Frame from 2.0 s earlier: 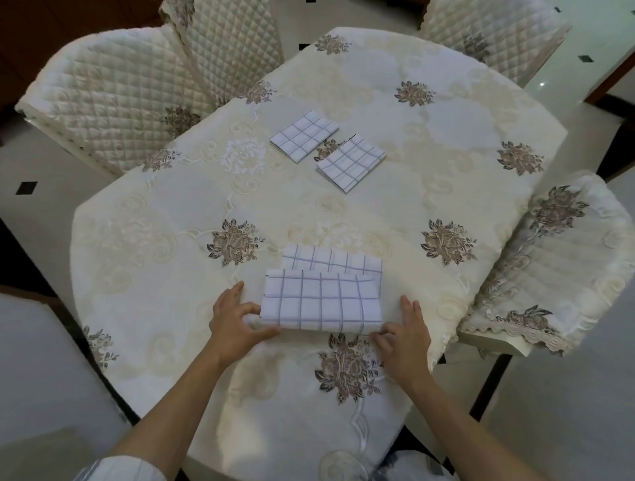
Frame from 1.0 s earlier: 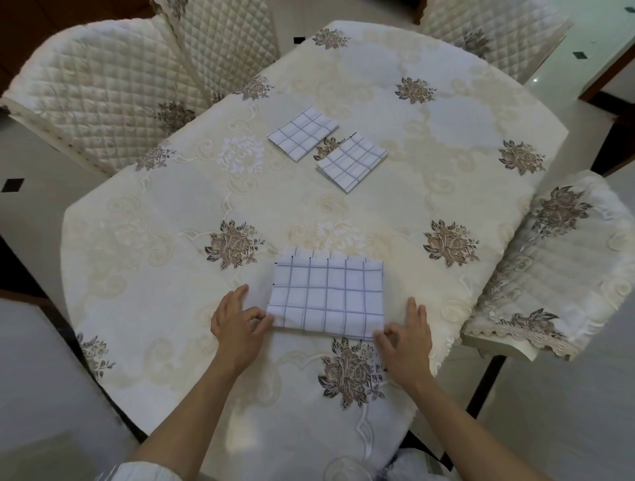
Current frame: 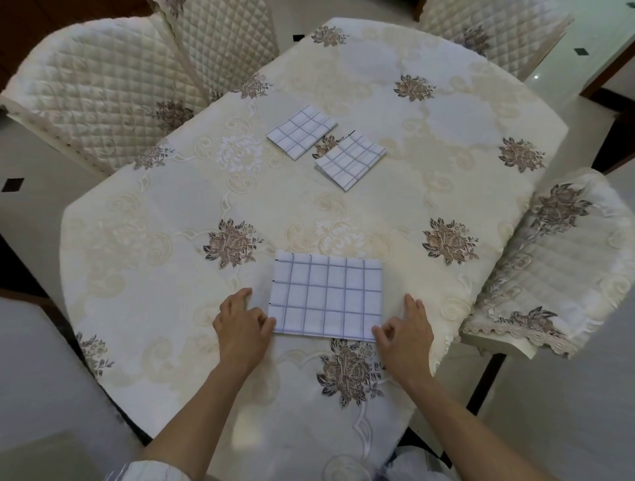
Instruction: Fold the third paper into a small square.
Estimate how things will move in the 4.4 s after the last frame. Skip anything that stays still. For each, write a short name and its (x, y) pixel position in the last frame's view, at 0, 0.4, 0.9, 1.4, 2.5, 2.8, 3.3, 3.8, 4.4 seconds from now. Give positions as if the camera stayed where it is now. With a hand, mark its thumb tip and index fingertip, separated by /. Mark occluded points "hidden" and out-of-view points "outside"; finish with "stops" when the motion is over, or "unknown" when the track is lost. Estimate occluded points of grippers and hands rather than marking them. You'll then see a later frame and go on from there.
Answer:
left hand: (270, 319)/(266, 330) (280, 326)/(271, 301) (302, 334)/(285, 301) (271, 333)/(271, 296) (327, 353)/(352, 310) (327, 348)/(331, 321) (319, 353)/(316, 340) (316, 359)/(318, 341) (315, 332)/(313, 337)
right hand: (377, 328)/(384, 340) (360, 327)/(368, 293) (367, 332)/(371, 300) (384, 326)/(380, 297) (366, 329)/(370, 295) (366, 331)/(372, 295) (375, 332)/(378, 296) (370, 352)/(378, 295) (369, 325)/(364, 319)

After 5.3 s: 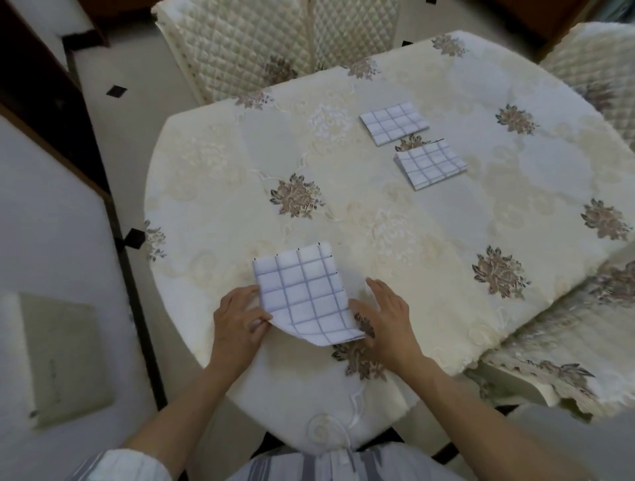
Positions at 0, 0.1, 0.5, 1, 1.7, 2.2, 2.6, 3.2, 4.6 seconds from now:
white checked paper: (305, 296) (302, 294) (294, 295) (293, 291) (288, 285) stops
left hand: (267, 320)/(270, 322) (265, 321)/(267, 323) (260, 322)/(261, 327) (259, 329)/(259, 328) (258, 317)/(256, 328) (260, 320)/(256, 325) (257, 314)/(253, 318) (255, 311)/(254, 322) (250, 325)/(253, 292)
right hand: (360, 337)/(352, 301) (361, 337)/(348, 300) (344, 330)/(329, 299) (343, 317)/(329, 298) (329, 290)/(334, 295) (326, 288)/(335, 295) (326, 293)/(335, 295) (326, 287)/(334, 293) (282, 317)/(288, 280)

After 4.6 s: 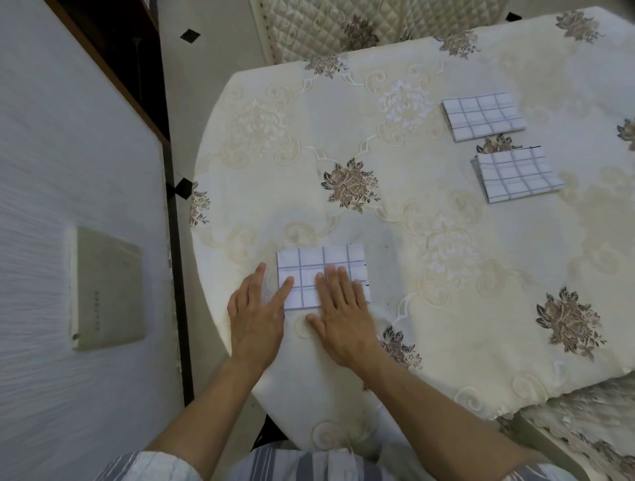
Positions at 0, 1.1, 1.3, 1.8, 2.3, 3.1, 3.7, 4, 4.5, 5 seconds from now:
white checked paper: (322, 276) (320, 275) (320, 273) (343, 273) (430, 291) (527, 243) (546, 245) (542, 248) (532, 241) (541, 243)
left hand: (277, 311)/(286, 279) (279, 316)/(297, 288) (283, 304)/(287, 301) (325, 287)/(327, 283) (418, 283)/(425, 251) (485, 252)/(501, 246) (512, 227)/(523, 220) (504, 229)/(515, 223) (491, 232)/(502, 225) (486, 245)/(495, 238)
right hand: (311, 312)/(324, 274) (340, 296)/(360, 261) (333, 300)/(361, 259) (350, 295)/(354, 286) (465, 304)/(468, 314) (574, 246)/(582, 259) (614, 251)/(590, 261) (600, 263)/(586, 272) (584, 258)/(570, 267) (593, 249)/(598, 249)

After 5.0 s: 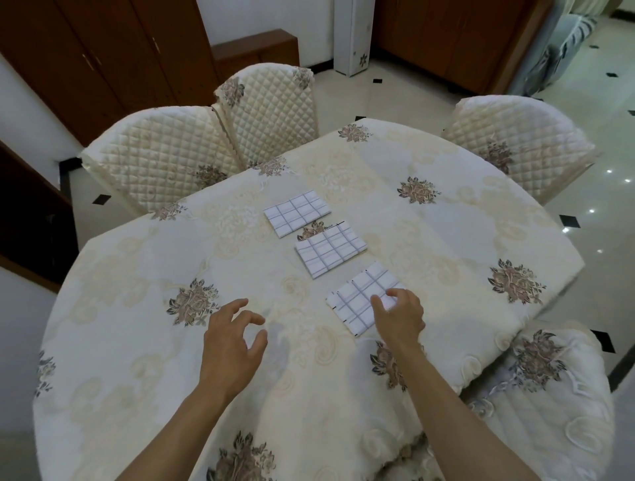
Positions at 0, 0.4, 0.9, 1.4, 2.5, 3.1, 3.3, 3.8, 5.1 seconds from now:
left hand: (263, 331)/(265, 324) (230, 348)/(232, 341) (262, 364)/(263, 359) (372, 365)/(367, 358) (368, 345)/(349, 345) (364, 338)/(350, 335) (357, 336)/(347, 335) (354, 332)/(343, 332) (317, 272)/(311, 272)
right hand: (375, 296)/(385, 293) (356, 325)/(374, 314) (387, 352)/(404, 330) (447, 321)/(450, 302) (413, 301)/(412, 282) (410, 299)/(409, 290) (408, 300)/(409, 294) (403, 296)/(405, 292) (363, 248)/(364, 245)

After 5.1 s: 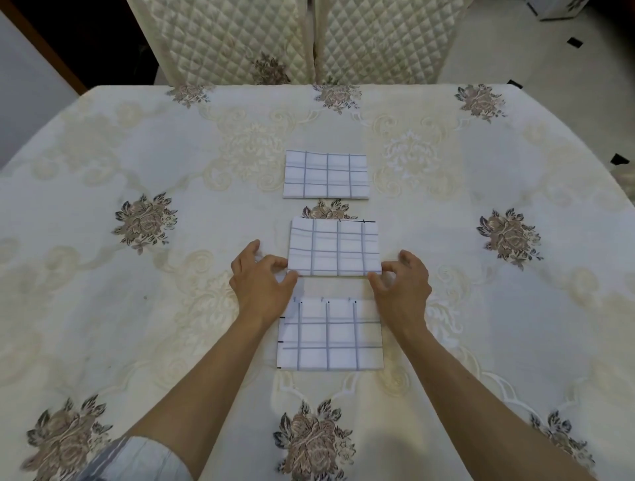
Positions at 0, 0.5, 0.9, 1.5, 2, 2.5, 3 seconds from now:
white checked paper: (326, 176) (326, 176) (326, 176) (326, 176) (326, 176) (327, 175) (329, 188)
left hand: (294, 270)/(289, 263) (285, 279)/(282, 273) (285, 280)/(283, 273) (268, 262)/(266, 257) (284, 220)/(274, 209) (293, 201)/(283, 190) (291, 212)/(285, 203)
right hand: (374, 273)/(379, 268) (371, 281)/(372, 275) (372, 283)/(372, 278) (387, 256)/(390, 253) (368, 219)/(381, 212) (361, 201)/(374, 193) (368, 215)/(375, 207)

